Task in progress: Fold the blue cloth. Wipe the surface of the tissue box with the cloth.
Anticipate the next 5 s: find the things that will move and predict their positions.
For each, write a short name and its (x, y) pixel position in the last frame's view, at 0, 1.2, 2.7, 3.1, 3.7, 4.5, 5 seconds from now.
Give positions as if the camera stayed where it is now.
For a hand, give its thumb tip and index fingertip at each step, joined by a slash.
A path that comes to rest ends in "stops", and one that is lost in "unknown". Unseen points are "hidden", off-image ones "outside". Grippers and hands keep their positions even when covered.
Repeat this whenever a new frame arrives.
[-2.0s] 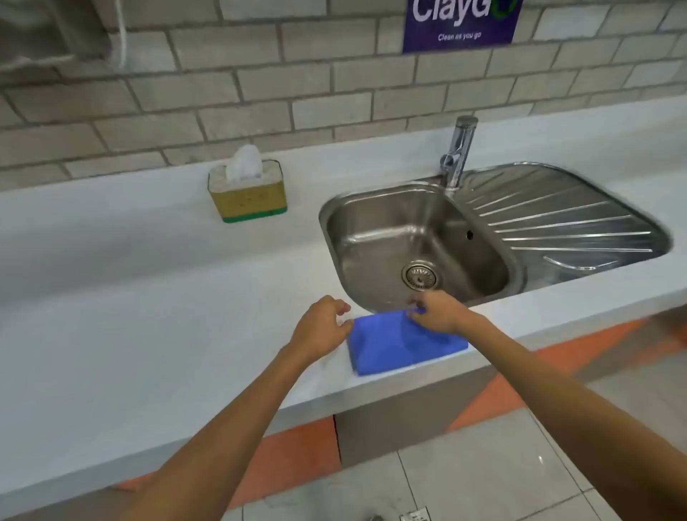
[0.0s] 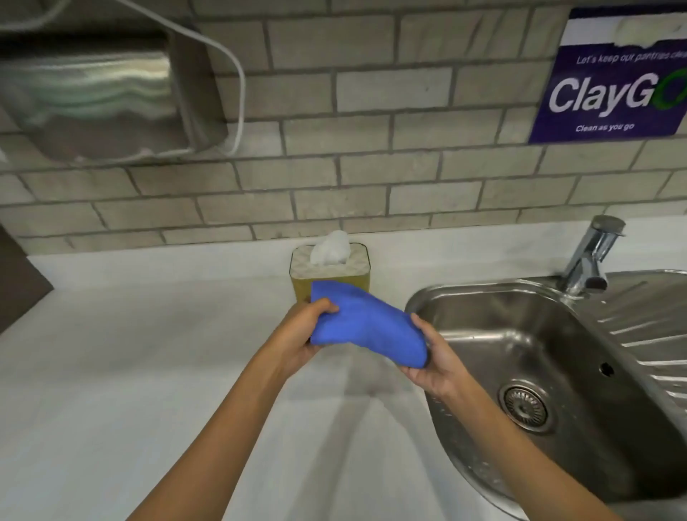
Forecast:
blue cloth: (368, 321) (292, 307) (286, 344) (289, 392) (233, 357) (337, 377) (345, 376)
yellow and green tissue box: (331, 269) (328, 268) (334, 310) (341, 345) (339, 345) (336, 337) (336, 337)
left hand: (335, 309)/(345, 299) (270, 270)/(288, 286) (263, 289)/(277, 311) (263, 325)/(281, 344) (243, 348)/(230, 328) (331, 394)/(351, 361) (337, 390)/(358, 359)
right hand: (405, 313)/(387, 323) (353, 285)/(366, 261) (362, 327)/(370, 291) (375, 341)/(373, 319) (370, 330)/(362, 323) (365, 327)/(358, 326) (365, 330)/(358, 328)

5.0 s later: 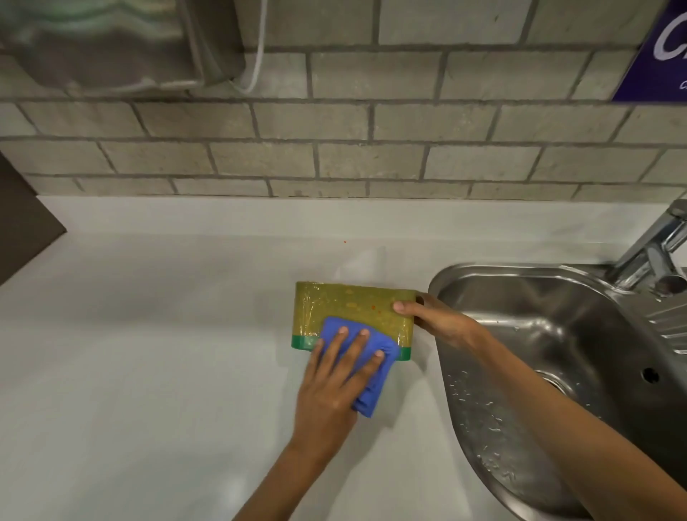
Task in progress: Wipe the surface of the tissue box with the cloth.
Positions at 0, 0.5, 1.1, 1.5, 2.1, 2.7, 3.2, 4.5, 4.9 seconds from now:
blue cloth: (361, 359) (331, 326) (342, 309) (313, 313) (334, 304) (371, 361) (367, 355) (275, 391) (292, 406)
yellow and green tissue box: (354, 317) (358, 318) (353, 317) (352, 315) (352, 316) (347, 312) (347, 314) (321, 331) (322, 326)
left hand: (351, 372)/(376, 342) (358, 336)/(334, 306) (351, 294)/(327, 302) (320, 296)/(297, 312) (348, 300)/(321, 302) (384, 383)/(377, 336) (379, 367)/(358, 334) (258, 361)/(266, 373) (274, 375)/(286, 389)
right hand: (388, 312)/(377, 306) (394, 300)/(384, 310) (386, 303)/(390, 297) (386, 303)/(392, 290) (387, 305)/(392, 290) (381, 308)/(392, 290) (382, 308)/(392, 289) (370, 363)/(360, 335) (367, 264)/(365, 264)

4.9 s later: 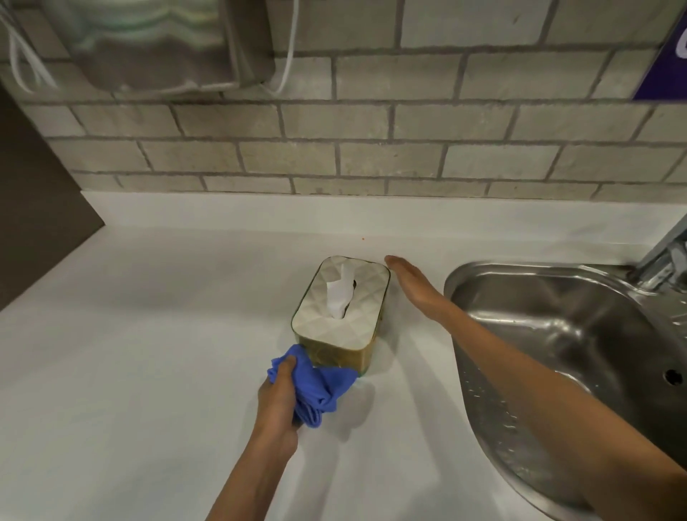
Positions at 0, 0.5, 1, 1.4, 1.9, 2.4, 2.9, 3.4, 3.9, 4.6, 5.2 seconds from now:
blue cloth: (312, 386) (285, 335) (285, 340) (296, 357) (296, 319) (299, 311) (394, 334) (389, 344) (313, 322) (362, 330) (382, 329)
yellow and green tissue box: (341, 314) (352, 316) (361, 317) (361, 312) (368, 314) (369, 299) (367, 300) (364, 312) (366, 316) (367, 314) (365, 309)
left hand: (296, 356)/(307, 369) (283, 307)/(286, 317) (281, 311)/(287, 323) (292, 322)/(303, 334) (293, 284)/(304, 299) (292, 284)/(295, 301) (407, 353)/(394, 311) (400, 363)/(397, 322) (324, 335)/(310, 300) (372, 344)/(374, 305) (399, 341)/(397, 302)
right hand: (386, 256)/(383, 257) (410, 282)/(394, 295) (415, 352)/(419, 276) (402, 340)/(392, 276) (405, 287)/(393, 298) (399, 275)/(389, 293) (401, 284)/(390, 299) (393, 293)/(389, 296) (400, 297)/(391, 292) (405, 307)/(399, 291) (402, 294)/(395, 301)

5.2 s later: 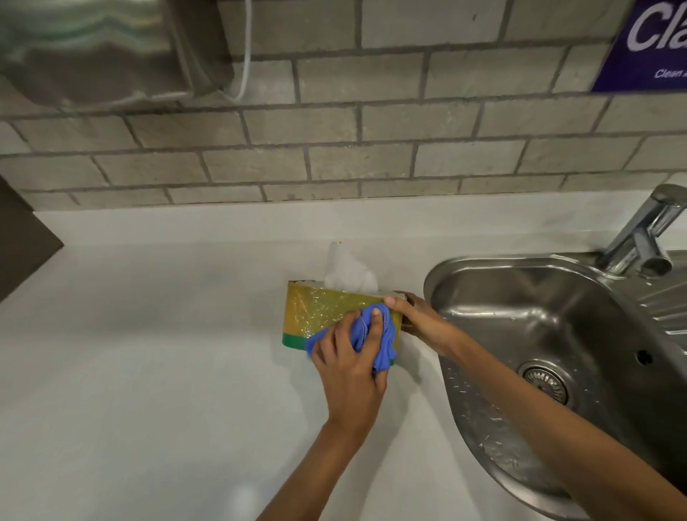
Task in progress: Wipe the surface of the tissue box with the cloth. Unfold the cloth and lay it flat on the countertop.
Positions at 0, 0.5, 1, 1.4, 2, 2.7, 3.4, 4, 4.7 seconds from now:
blue cloth: (362, 338) (366, 341) (346, 326) (290, 327) (297, 358) (296, 351) (357, 452) (508, 479) (542, 506)
left hand: (380, 349)/(375, 309) (388, 352)/(383, 314) (364, 339)/(353, 299) (297, 337)/(280, 307) (290, 333)/(294, 340) (299, 323)/(306, 335) (353, 417)/(380, 418) (474, 501)/(479, 480) outside/(513, 482)
right hand: (379, 302)/(373, 308) (380, 299)/(380, 309) (380, 301)/(373, 299) (371, 307)/(376, 291) (370, 347)/(392, 285) (394, 334)/(386, 328) outside/(349, 438) (575, 479)/(576, 502) outside/(623, 505)

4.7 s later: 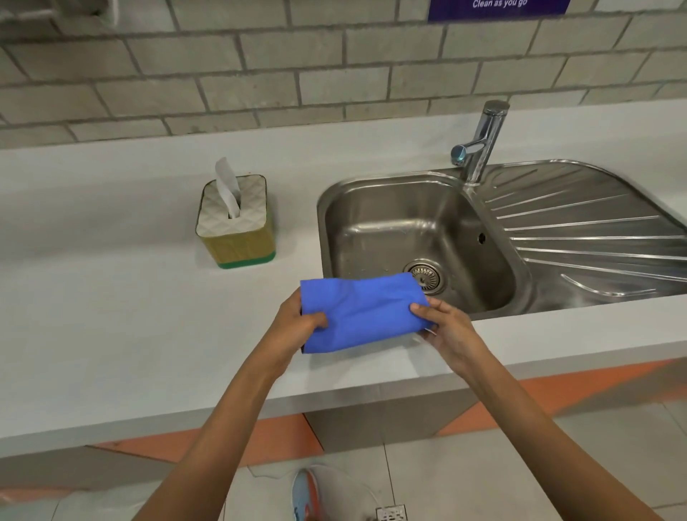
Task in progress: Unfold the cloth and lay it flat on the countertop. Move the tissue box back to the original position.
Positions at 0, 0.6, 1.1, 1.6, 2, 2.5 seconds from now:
blue cloth: (363, 312) (370, 341) (370, 341) hidden hidden hidden
yellow and green tissue box: (236, 221) (236, 221) (236, 221) (224, 196) (232, 164) (238, 158)
left hand: (328, 320)/(333, 289) (298, 310)/(271, 288) (239, 247)/(236, 238) (192, 209)/(198, 207) (190, 161)/(198, 162) (196, 149)/(209, 154)
right hand: (408, 308)/(407, 298) (390, 295)/(394, 283) (287, 172)/(287, 174) (272, 167)/(264, 181) (270, 157)/(271, 165) (273, 149)/(270, 155)

